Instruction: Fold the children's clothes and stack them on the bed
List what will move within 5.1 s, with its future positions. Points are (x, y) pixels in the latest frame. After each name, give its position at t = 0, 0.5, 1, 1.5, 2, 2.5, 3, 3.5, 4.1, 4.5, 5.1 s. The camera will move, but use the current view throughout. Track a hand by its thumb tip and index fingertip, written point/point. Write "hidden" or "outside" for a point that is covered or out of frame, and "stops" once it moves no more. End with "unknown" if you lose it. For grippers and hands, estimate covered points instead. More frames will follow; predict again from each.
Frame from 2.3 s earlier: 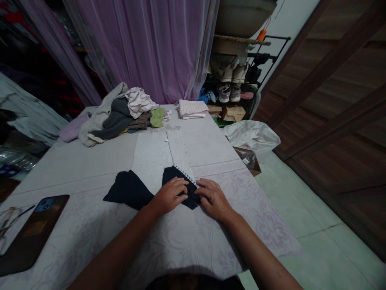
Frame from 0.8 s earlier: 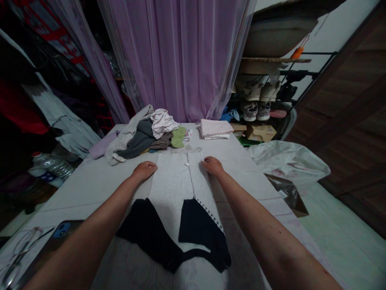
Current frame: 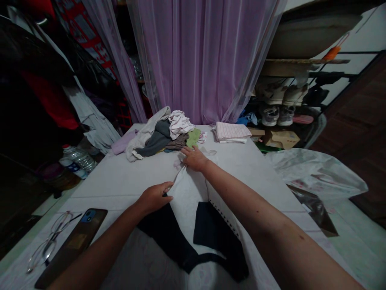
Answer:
white child's T-shirt with navy sleeves: (190, 203) (196, 196) (215, 156) (213, 165) (214, 180) (206, 185) (208, 187) (214, 186) (214, 186) (215, 187) (215, 192)
left hand: (169, 199)/(174, 188) (162, 189)/(163, 186) (184, 124)/(185, 114) (176, 167)/(174, 161) (172, 184)/(171, 182) (171, 155)/(171, 148) (174, 152)/(172, 147) (180, 198)/(180, 190) (175, 184)/(171, 188) (182, 206)/(173, 205) (177, 203)/(171, 206)
right hand: (186, 164)/(184, 164) (207, 150)/(206, 145) (248, 134)/(249, 128) (225, 211)/(222, 201) (261, 215)/(253, 216) (232, 193)/(225, 192) (233, 196)/(226, 191) (253, 233)/(247, 221) (272, 234)/(253, 223) (266, 228)/(254, 217) (279, 238)/(263, 232)

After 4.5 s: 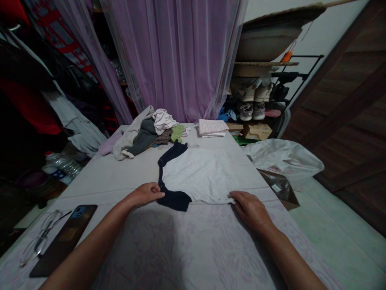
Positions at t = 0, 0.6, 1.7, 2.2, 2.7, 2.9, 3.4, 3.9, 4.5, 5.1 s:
white child's T-shirt with navy sleeves: (196, 176) (195, 180) (192, 186) (187, 183) (191, 178) (192, 180) (189, 184) (189, 184) (184, 183) (180, 184)
left hand: (166, 193)/(159, 195) (161, 191)/(156, 196) (167, 153)/(163, 158) (158, 150)/(156, 152) (160, 170)/(155, 174) (158, 180)/(156, 180) (152, 179)/(147, 179) (144, 166)/(143, 168) (143, 195)/(141, 190) (136, 228)/(150, 213)
right hand: (237, 204)/(228, 197) (246, 210)/(235, 208) (216, 151)/(216, 150) (208, 149)/(209, 148) (177, 221)/(171, 201) (170, 218)/(165, 214) (162, 221)/(157, 219) (157, 223)/(150, 224) (198, 218)/(192, 207) (215, 213)/(209, 207)

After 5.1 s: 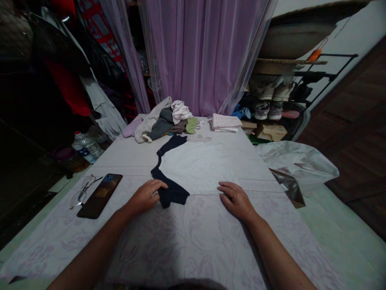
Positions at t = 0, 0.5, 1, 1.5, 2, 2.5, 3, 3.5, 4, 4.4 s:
white child's T-shirt with navy sleeves: (193, 167) (194, 167) (196, 158) stops
left hand: (155, 194)/(166, 186) (161, 187)/(168, 184) (163, 172)/(165, 174) (171, 161)/(167, 167) (166, 160)/(165, 161) (166, 161)/(163, 162) (172, 156)/(168, 161) (169, 154)/(167, 149) (186, 179)/(188, 169) (185, 177)/(187, 169)
right hand: (223, 195)/(218, 189) (229, 193)/(224, 186) (233, 182)/(230, 183) (230, 171)/(229, 164) (230, 163)/(232, 157) (233, 162)/(233, 154) (230, 163)/(231, 157) (232, 162)/(233, 157) (207, 181)/(204, 170) (228, 172)/(226, 166)

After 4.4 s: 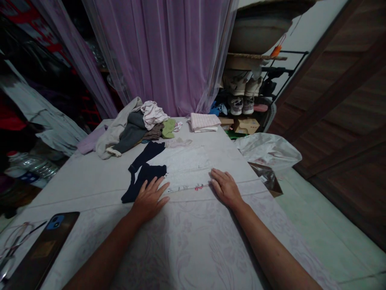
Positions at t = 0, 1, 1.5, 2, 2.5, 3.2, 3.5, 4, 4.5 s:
left hand: (166, 195)/(168, 184) (183, 182)/(187, 176) (184, 182)/(186, 174) (181, 172)/(179, 174) (185, 174)/(184, 169) (191, 186)/(193, 174) (185, 187)/(187, 174) (180, 191)/(180, 177) (168, 198)/(170, 182)
right hand: (213, 180)/(210, 172) (212, 168)/(211, 166) (224, 167)/(223, 161) (225, 174)/(222, 169) (218, 175)/(219, 177) (195, 184)/(193, 171) (203, 177)/(205, 167) (192, 183)/(191, 171) (203, 176)/(205, 166)

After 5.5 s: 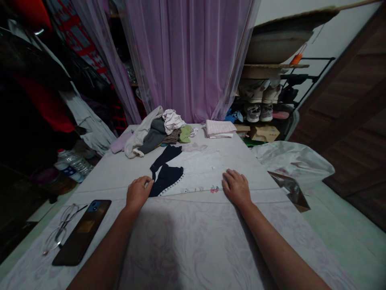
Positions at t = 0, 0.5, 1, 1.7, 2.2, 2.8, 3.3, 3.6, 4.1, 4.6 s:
left hand: (152, 180)/(152, 183) (162, 170)/(161, 171) (174, 188)/(177, 188) (169, 184)/(171, 188) (177, 197)/(180, 186) (173, 192)/(177, 191) (153, 181)/(155, 185) (158, 195)/(158, 190) (162, 195)/(163, 184) (166, 181)/(170, 177)
right hand: (223, 180)/(221, 173) (191, 185)/(187, 180) (191, 181)/(187, 179) (184, 176)/(184, 171) (184, 170)/(184, 166) (180, 180)/(179, 170) (200, 183)/(199, 175) (192, 188)/(191, 186) (182, 186)/(182, 187) (177, 181)/(173, 178)

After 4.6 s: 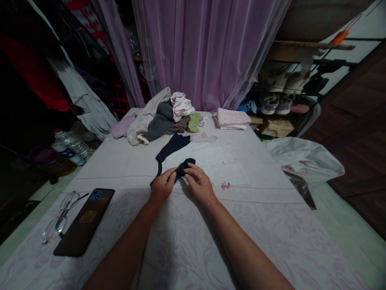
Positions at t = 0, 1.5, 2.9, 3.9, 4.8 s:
left hand: (175, 174)/(178, 169) (187, 187)/(187, 174) (162, 188)/(164, 189) (157, 187)/(156, 187) (178, 192)/(180, 178)
right hand: (187, 175)/(183, 171) (192, 166)/(193, 155) (197, 183)/(193, 181) (182, 186)/(180, 174) (187, 181)/(184, 170)

